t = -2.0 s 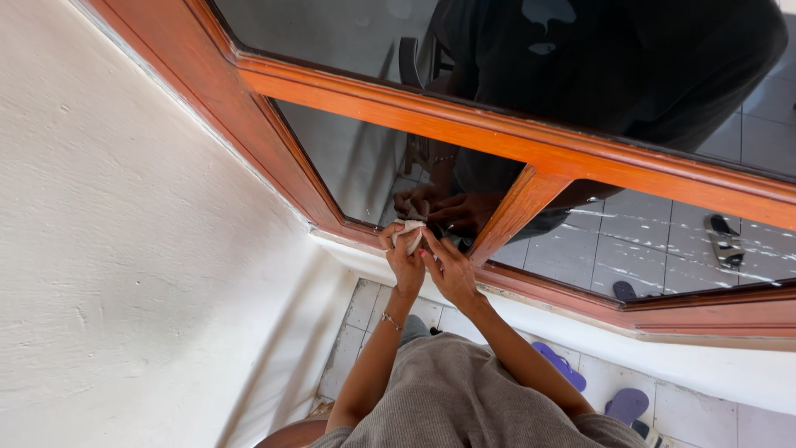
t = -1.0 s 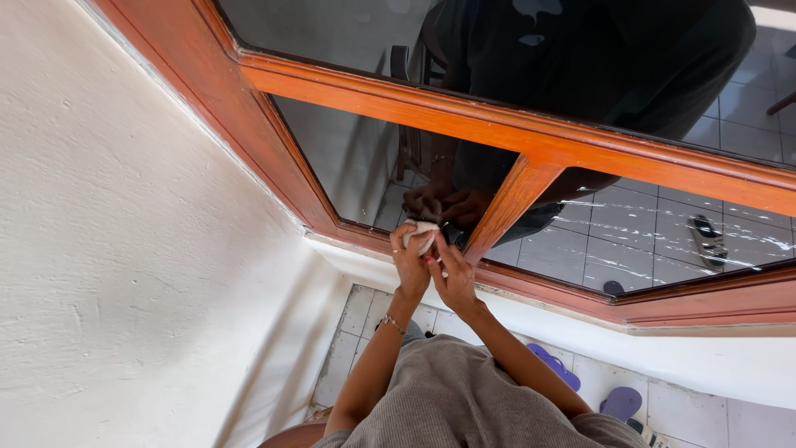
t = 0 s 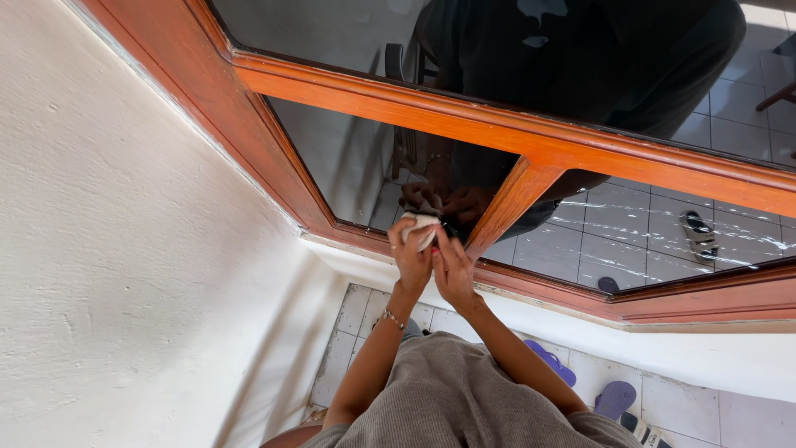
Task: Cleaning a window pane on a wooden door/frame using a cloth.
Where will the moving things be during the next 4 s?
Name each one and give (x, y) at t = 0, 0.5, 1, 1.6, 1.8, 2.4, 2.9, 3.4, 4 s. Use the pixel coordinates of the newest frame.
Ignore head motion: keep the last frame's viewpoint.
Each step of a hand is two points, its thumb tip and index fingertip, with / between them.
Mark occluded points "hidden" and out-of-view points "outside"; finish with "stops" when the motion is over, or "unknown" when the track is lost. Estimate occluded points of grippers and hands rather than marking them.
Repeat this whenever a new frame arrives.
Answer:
small off-white cloth: (422, 228) (438, 229) (433, 228) (431, 228) (432, 228) (434, 234) (447, 238) (449, 234) (443, 239)
left hand: (432, 233)/(430, 228) (452, 236)/(451, 230) (444, 235)/(442, 226) (440, 234)/(440, 229) (441, 235)/(442, 228) (442, 243)/(443, 235) (463, 248)/(456, 242) (466, 244)/(460, 238) (455, 247)/(453, 241)
right hand: (434, 251)/(436, 227) (450, 252)/(455, 229) (447, 250)/(452, 225) (450, 245)/(450, 222) (448, 246)/(448, 221) (448, 252)/(454, 228) (453, 259)/(469, 232) (456, 259)/(471, 231) (448, 262)/(463, 232)

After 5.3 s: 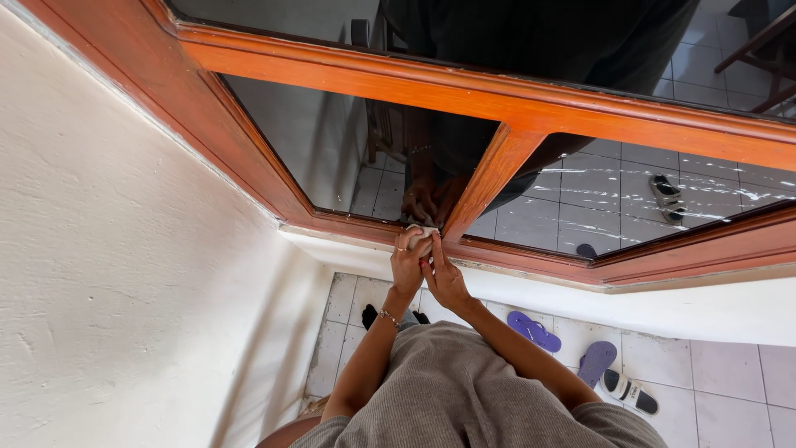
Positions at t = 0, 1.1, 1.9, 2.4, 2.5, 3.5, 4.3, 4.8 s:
small off-white cloth: (422, 236) (399, 235) (399, 239) (404, 243) (404, 243) (420, 241) (415, 245) (387, 241)
left hand: (431, 248)/(430, 238) (409, 238)/(407, 231) (410, 242)/(408, 234) (417, 246)/(413, 238) (417, 247)/(413, 239) (434, 246)/(429, 233) (420, 255)/(425, 240) (393, 247)/(396, 232)
right hand: (423, 263)/(437, 231) (399, 259)/(406, 224) (403, 257)/(412, 226) (411, 260)/(417, 230) (410, 260)/(416, 230) (423, 257)/(434, 226) (420, 268)/(431, 233) (398, 261)/(405, 224)

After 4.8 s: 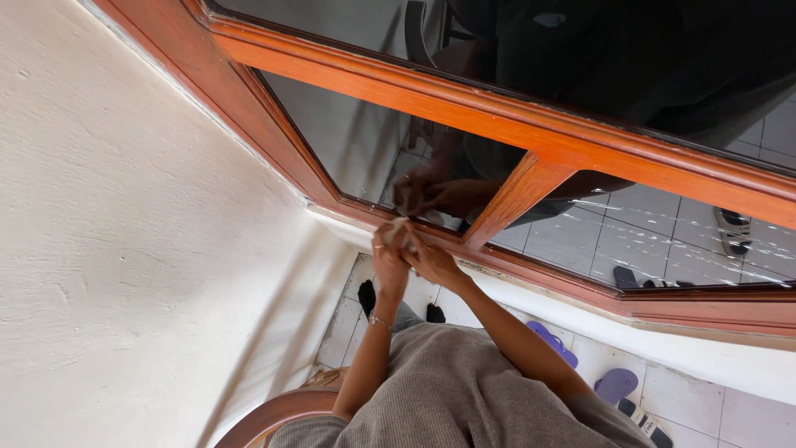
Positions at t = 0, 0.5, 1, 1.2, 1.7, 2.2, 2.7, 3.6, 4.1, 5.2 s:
small off-white cloth: (397, 233) (411, 237) (404, 228) (407, 231) (406, 228) (399, 230) (401, 230) (394, 231) (388, 225) (373, 217)
left hand: (401, 240)/(406, 226) (417, 248)/(422, 232) (408, 235)/(413, 223) (408, 240)/(416, 227) (415, 240)/(415, 224) (405, 239)/(409, 222) (406, 233)/(392, 220) (397, 231)/(383, 226) (392, 222)/(378, 218) (365, 203)/(366, 205)
right hand: (405, 254)/(417, 219) (412, 259)/(430, 228) (407, 252)/(422, 216) (405, 255)/(415, 220) (406, 254)/(417, 216) (404, 256)/(417, 218) (402, 263)/(418, 230) (395, 257)/(406, 224) (389, 252)/(400, 219) (384, 228)/(381, 211)

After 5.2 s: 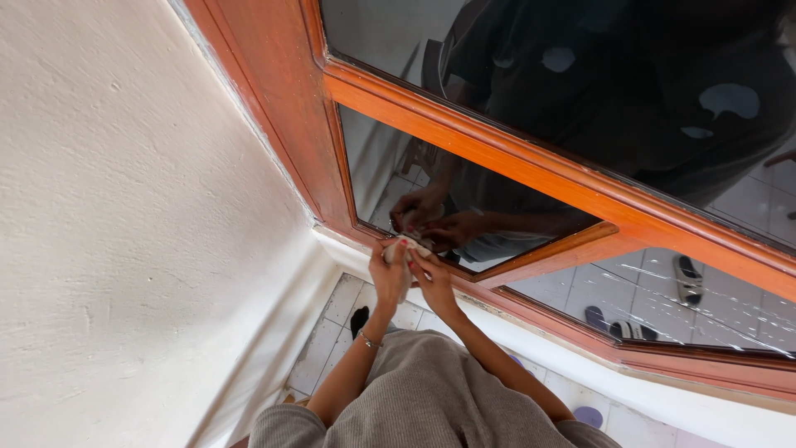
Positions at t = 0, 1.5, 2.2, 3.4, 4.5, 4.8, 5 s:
small off-white cloth: (405, 255) (371, 228) (358, 201) (346, 193) (366, 208) (377, 203) (381, 223)
left hand: (402, 243)/(401, 243) (373, 215)/(365, 213) (356, 196)/(348, 187) (342, 188)/(338, 181) (364, 213)/(354, 197) (366, 214)/(365, 197) (373, 230)/(374, 213)
right hand: (413, 267)/(411, 249) (381, 234)/(385, 222) (371, 219)/(377, 207) (356, 217)/(362, 197) (373, 221)/(375, 209) (375, 215)/(391, 204) (387, 236)/(399, 222)

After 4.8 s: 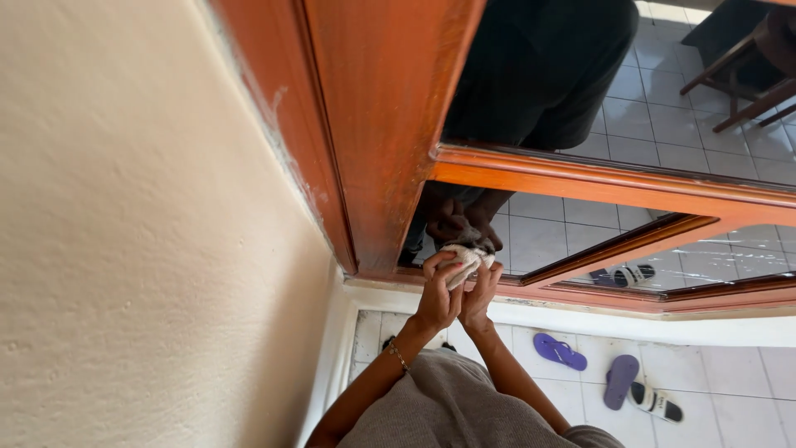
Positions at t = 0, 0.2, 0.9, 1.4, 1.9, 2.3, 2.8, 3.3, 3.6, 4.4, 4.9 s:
small off-white cloth: (464, 263) (455, 272) (455, 262) (437, 259) (435, 261) (439, 261) (441, 270) (469, 275) (468, 276) (454, 266) (456, 267)
left hand: (461, 278)/(458, 263) (453, 284)/(450, 268) (447, 279)/(447, 260) (419, 275)/(422, 263) (431, 272)/(418, 255) (433, 273)/(423, 258) (444, 279)/(430, 259) (472, 290)/(466, 267) (469, 291)/(463, 272) (450, 277)/(444, 270) (448, 276)/(442, 270)
right hand: (458, 271)/(474, 257) (458, 281)/(470, 266) (442, 260)/(450, 248) (436, 266)/(427, 251) (436, 272)/(428, 257) (439, 275)/(438, 254) (439, 285)/(443, 255) (476, 286)/(480, 264) (469, 290)/(475, 264) (452, 288)/(452, 255) (454, 284)/(450, 252)

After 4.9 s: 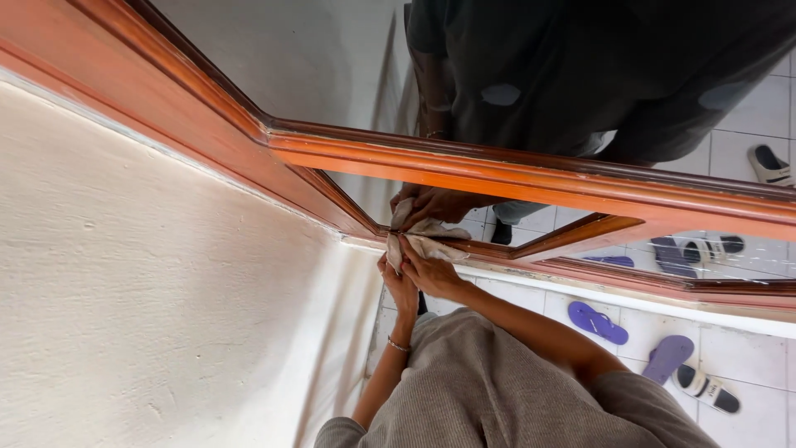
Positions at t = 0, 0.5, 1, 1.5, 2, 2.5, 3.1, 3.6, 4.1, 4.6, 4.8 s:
small off-white cloth: (413, 249) (413, 253) (418, 257) (415, 260) (410, 260) (407, 263) (419, 288) (425, 258) (399, 286) (391, 265) (399, 257)
left hand: (406, 257)/(401, 251) (419, 259)/(419, 265) (429, 268)/(427, 257) (427, 272)/(422, 266) (424, 268)/(413, 266) (420, 271)/(408, 265) (423, 282)/(417, 266) (428, 270)/(423, 256) (390, 263)/(384, 254) (391, 294)/(385, 301) (384, 285)/(381, 290)
right hand: (403, 266)/(405, 233) (426, 281)/(422, 247) (431, 272)/(423, 249) (427, 272)/(421, 251) (424, 278)/(419, 254) (419, 290)/(414, 257) (442, 303)/(447, 296) (431, 315)/(434, 305) (421, 282)/(419, 282) (389, 265)/(392, 257) (401, 264)/(404, 259)

